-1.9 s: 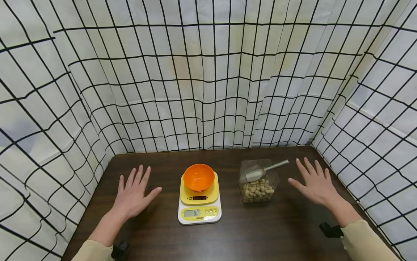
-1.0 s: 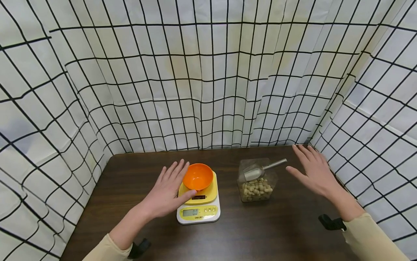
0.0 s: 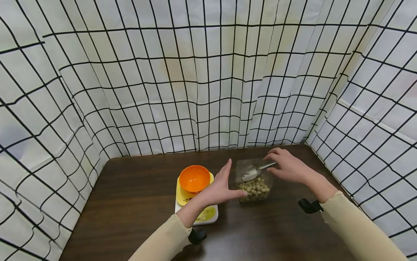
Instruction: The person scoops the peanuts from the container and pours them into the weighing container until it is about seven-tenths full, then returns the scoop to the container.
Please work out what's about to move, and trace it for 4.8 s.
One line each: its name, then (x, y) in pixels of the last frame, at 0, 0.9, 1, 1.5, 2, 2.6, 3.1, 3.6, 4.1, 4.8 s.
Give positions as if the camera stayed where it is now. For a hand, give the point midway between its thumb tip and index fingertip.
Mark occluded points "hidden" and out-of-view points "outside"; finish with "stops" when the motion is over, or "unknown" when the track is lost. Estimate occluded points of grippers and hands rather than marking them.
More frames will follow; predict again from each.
metal scoop: (254, 173) (255, 171) (256, 170) (259, 166) (257, 170) (256, 172) (257, 173) (260, 170) (261, 169) (263, 168)
right hand: (257, 165) (256, 165) (257, 163) (259, 156) (253, 164) (251, 165) (251, 169) (257, 165) stops

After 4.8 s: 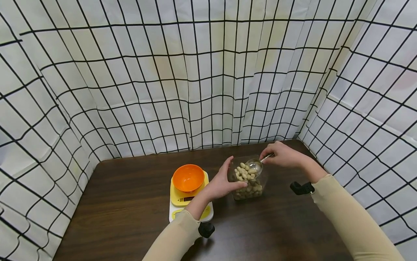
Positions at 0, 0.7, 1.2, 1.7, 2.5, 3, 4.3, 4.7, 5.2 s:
metal scoop: (256, 165) (257, 162) (258, 161) (259, 160) (260, 160) (258, 156) (215, 158) (211, 162) (211, 162)
right hand: (253, 161) (255, 157) (256, 156) (258, 155) (261, 155) (260, 151) (219, 153) (213, 157) (213, 156)

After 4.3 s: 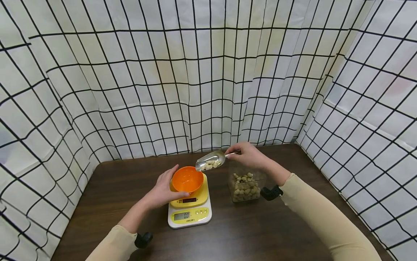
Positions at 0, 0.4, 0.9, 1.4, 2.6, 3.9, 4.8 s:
metal scoop: (215, 159) (211, 164) (211, 164) (224, 157) (258, 160) (249, 171) (251, 170)
left hand: (176, 178) (177, 180) (177, 180) (177, 173) (224, 172) (230, 171) (229, 171)
right hand: (218, 155) (213, 159) (212, 158) (227, 151) (259, 152) (244, 165) (250, 163)

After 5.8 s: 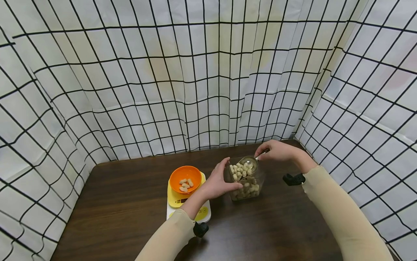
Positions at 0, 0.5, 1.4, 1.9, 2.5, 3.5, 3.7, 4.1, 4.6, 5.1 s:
metal scoop: (250, 163) (251, 161) (254, 159) (253, 154) (235, 155) (205, 164) (205, 165) (205, 164) (208, 163) (232, 151)
left hand: (227, 170) (227, 170) (227, 170) (223, 167) (182, 162) (172, 180) (172, 181) (173, 181) (172, 181) (185, 170)
right hand: (248, 157) (250, 155) (255, 153) (255, 150) (238, 150) (209, 158) (207, 159) (207, 157) (211, 155) (236, 146)

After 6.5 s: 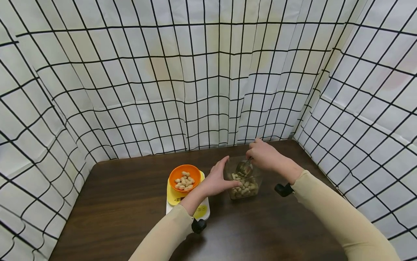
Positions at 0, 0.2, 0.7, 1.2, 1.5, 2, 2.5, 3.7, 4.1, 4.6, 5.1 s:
metal scoop: (245, 167) (246, 169) (245, 167) (247, 160) (248, 161) (251, 161) (254, 158) (237, 157) (222, 158) (207, 162) (205, 163)
right hand: (241, 160) (242, 161) (244, 160) (247, 155) (247, 156) (251, 155) (256, 153) (240, 152) (225, 153) (210, 156) (206, 156)

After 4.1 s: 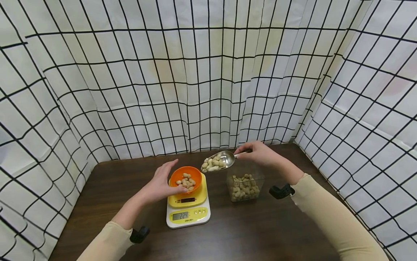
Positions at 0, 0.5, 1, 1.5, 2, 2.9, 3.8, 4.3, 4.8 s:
metal scoop: (223, 159) (209, 164) (206, 165) (209, 163) (227, 155) (253, 162) (247, 172) (247, 169) (249, 167)
left hand: (176, 173) (175, 179) (175, 180) (174, 180) (177, 172) (221, 170) (227, 171) stops
right hand: (227, 155) (212, 158) (208, 158) (212, 156) (230, 149) (253, 154) (244, 166) (247, 162) (250, 161)

